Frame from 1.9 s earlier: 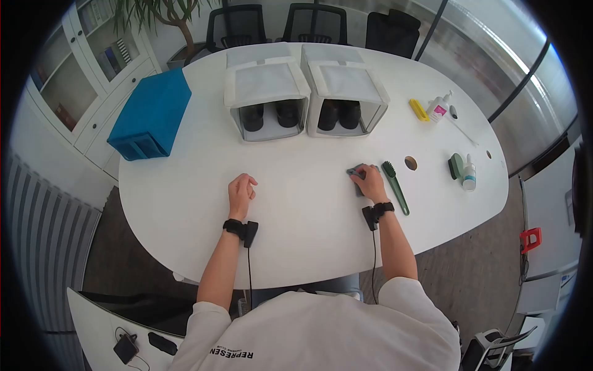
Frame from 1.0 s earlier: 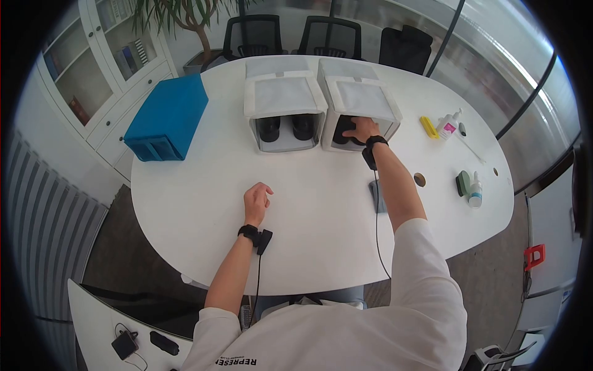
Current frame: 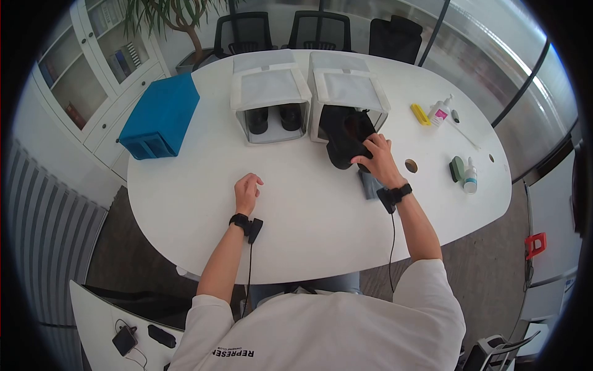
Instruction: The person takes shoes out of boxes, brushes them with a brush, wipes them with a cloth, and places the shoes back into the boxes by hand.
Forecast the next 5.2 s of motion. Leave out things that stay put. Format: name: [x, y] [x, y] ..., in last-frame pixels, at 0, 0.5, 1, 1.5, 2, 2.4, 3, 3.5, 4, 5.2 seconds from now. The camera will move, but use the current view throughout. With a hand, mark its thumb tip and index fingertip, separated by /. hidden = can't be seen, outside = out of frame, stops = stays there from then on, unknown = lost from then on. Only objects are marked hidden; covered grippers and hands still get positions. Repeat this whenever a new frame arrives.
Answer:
black leather shoe: [337, 137] [327, 180] [300, 197] [295, 196] [277, 190] [243, 185] [203, 170] [202, 156] [195, 165] [195, 165]
black leather shoe: [361, 130] [360, 178] [343, 189] [346, 191] [346, 190] [345, 191] [344, 191] [344, 192] [343, 198] [343, 198]
left hand: [254, 176]/[260, 186] [254, 175]/[261, 185] [293, 187]/[294, 191] [280, 217]/[307, 193] [264, 222]/[253, 200] [232, 214]/[221, 212] [196, 195]/[184, 199] [202, 163]/[192, 150] [238, 110]/[247, 86] [324, 212]/[330, 190]
right hand: [353, 163]/[362, 147] [347, 229]/[359, 212] [320, 246]/[323, 231] [325, 237]/[324, 218] [326, 232]/[326, 222] [327, 232]/[327, 225] [329, 232]/[327, 225] [332, 233]/[329, 225] [376, 125]/[383, 97] [391, 164]/[400, 152]

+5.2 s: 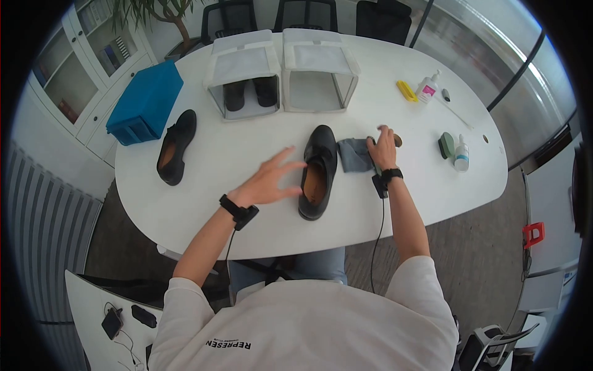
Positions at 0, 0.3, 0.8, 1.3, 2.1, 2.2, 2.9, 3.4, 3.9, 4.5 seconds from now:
black leather shoe: [317, 171] [315, 172] [303, 176] [249, 146] [244, 161] [243, 161] [240, 174] [242, 173] [244, 175] [247, 174]
green long-handled brush: [374, 160] [379, 164] [384, 169] [405, 161] [401, 162] [389, 155] [306, 159] [305, 158] [300, 163] [297, 165]
left hand: [293, 182]/[299, 159] [309, 217]/[302, 195] [317, 209]/[299, 193] [235, 151]/[241, 139] [232, 128]/[231, 144] [240, 133]/[237, 149] [275, 143]/[266, 158] [266, 139]/[262, 154] [252, 142]/[253, 159] [252, 144]/[254, 159]
right hand: [370, 137]/[380, 123] [373, 164]/[383, 162] [380, 165]/[387, 161] [400, 158]/[401, 157] [406, 160]/[403, 158] [396, 154]/[391, 151] [315, 157]/[320, 166] [316, 157]/[320, 168] [309, 164]/[314, 175] [308, 159]/[310, 169]

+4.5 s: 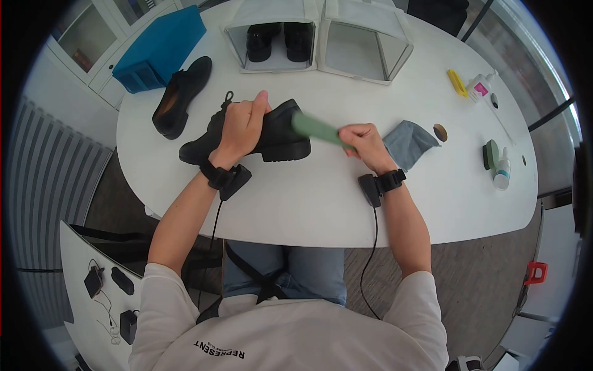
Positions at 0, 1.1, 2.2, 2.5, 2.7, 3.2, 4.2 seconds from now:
black leather shoe: [257, 136] [291, 110] [300, 137] [312, 141] [312, 129] [307, 149] [278, 130]
green long-handled brush: [324, 133] [348, 130] [346, 131] [357, 145] [355, 124] [348, 141] [322, 157]
left hand: [267, 97]/[267, 117] [264, 66]/[270, 95] [260, 87]/[267, 117] [272, 84]/[281, 119] [259, 77]/[277, 110] [249, 95]/[279, 126] [229, 101]/[260, 117]
right hand: [338, 130]/[339, 143] [357, 128]/[351, 144] [356, 128]/[356, 149] [365, 143]/[354, 158] [370, 130]/[357, 148] [363, 140]/[350, 155] [336, 148]/[332, 155]

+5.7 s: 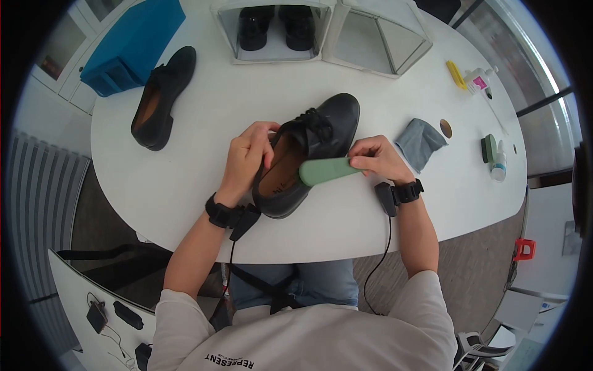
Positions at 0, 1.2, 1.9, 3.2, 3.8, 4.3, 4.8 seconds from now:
black leather shoe: [302, 151] [300, 153] [289, 143] [305, 155] [309, 157] stops
green long-handled brush: [334, 169] [343, 131] [322, 160] [363, 112] [364, 122] [359, 121] [371, 102]
left hand: [263, 126]/[277, 142] [258, 130]/[270, 153] [253, 129]/[268, 139] [266, 176]/[271, 169] [274, 176]/[285, 168] [279, 179]/[295, 159] [276, 180]/[293, 151]
right hand: [351, 159]/[351, 160] [360, 135]/[358, 141] [343, 166]/[340, 161] [384, 116]/[378, 124] [386, 121]/[385, 133] [380, 122]/[374, 126] [395, 116]/[390, 108]

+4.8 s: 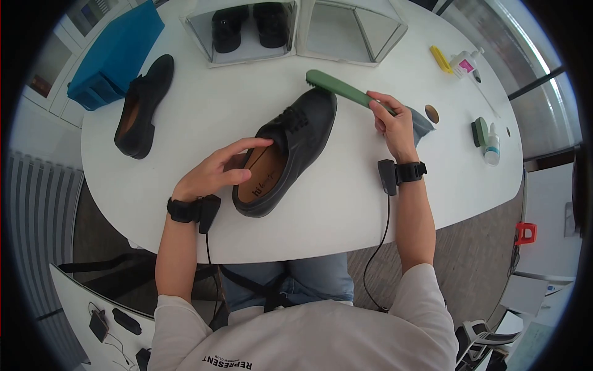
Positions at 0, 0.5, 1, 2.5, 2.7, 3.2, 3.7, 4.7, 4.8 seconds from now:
black leather shoe: [284, 151] [276, 147] [260, 141] [258, 143] [255, 141] [246, 132] [275, 130] [281, 135] [280, 134]
green long-handled brush: [347, 91] [348, 86] [333, 125] [339, 97] [337, 100] [331, 87] [335, 84] [336, 86] [342, 83]
left hand: [248, 178]/[266, 148] [232, 159]/[252, 134] [225, 141]/[236, 131] [218, 128]/[237, 133] [211, 126]/[231, 131] [218, 136]/[220, 126] [239, 136]/[266, 136] [247, 137]/[271, 141] [246, 139]/[271, 144]
right hand: [372, 104]/[368, 95] [375, 98]/[368, 95] [362, 119]/[352, 116] [371, 104]/[360, 102] [369, 105]/[359, 103] [358, 106]/[349, 105] [362, 103]/[351, 101] [355, 106]/[350, 99] [357, 105]/[353, 98]

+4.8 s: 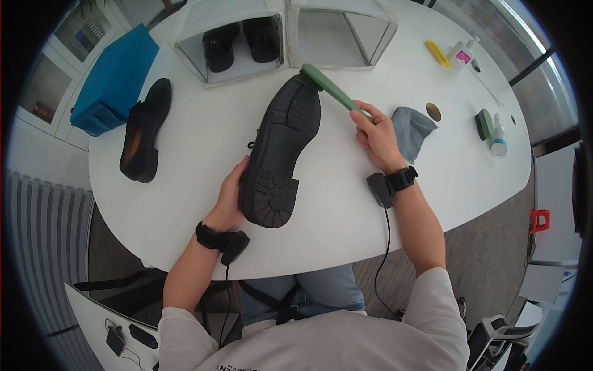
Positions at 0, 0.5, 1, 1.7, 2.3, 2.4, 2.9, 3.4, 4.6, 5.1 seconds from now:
black leather shoe: [279, 150] [280, 152] [277, 153] [266, 145] [261, 144] [257, 143] [278, 153] [271, 147] [266, 143] [258, 141]
green long-handled brush: [335, 92] [328, 90] [315, 124] [325, 100] [319, 121] [316, 119] [337, 85] [330, 90] [315, 107] [303, 137]
left hand: [246, 159]/[271, 161] [246, 158]/[273, 160] [244, 156]/[272, 159] [236, 160]/[260, 155] [233, 160]/[256, 153] [228, 160]/[249, 151] [245, 164]/[269, 162] [239, 160]/[265, 155] [234, 153]/[262, 150] [229, 152]/[256, 148]
right hand: [353, 114]/[349, 106] [353, 115]/[347, 106] [341, 134]/[335, 116] [347, 123]/[341, 108] [344, 133]/[337, 117] [341, 135]/[333, 120] [357, 111]/[352, 100] [355, 113]/[349, 102] [341, 129]/[334, 112] [330, 148]/[322, 133]

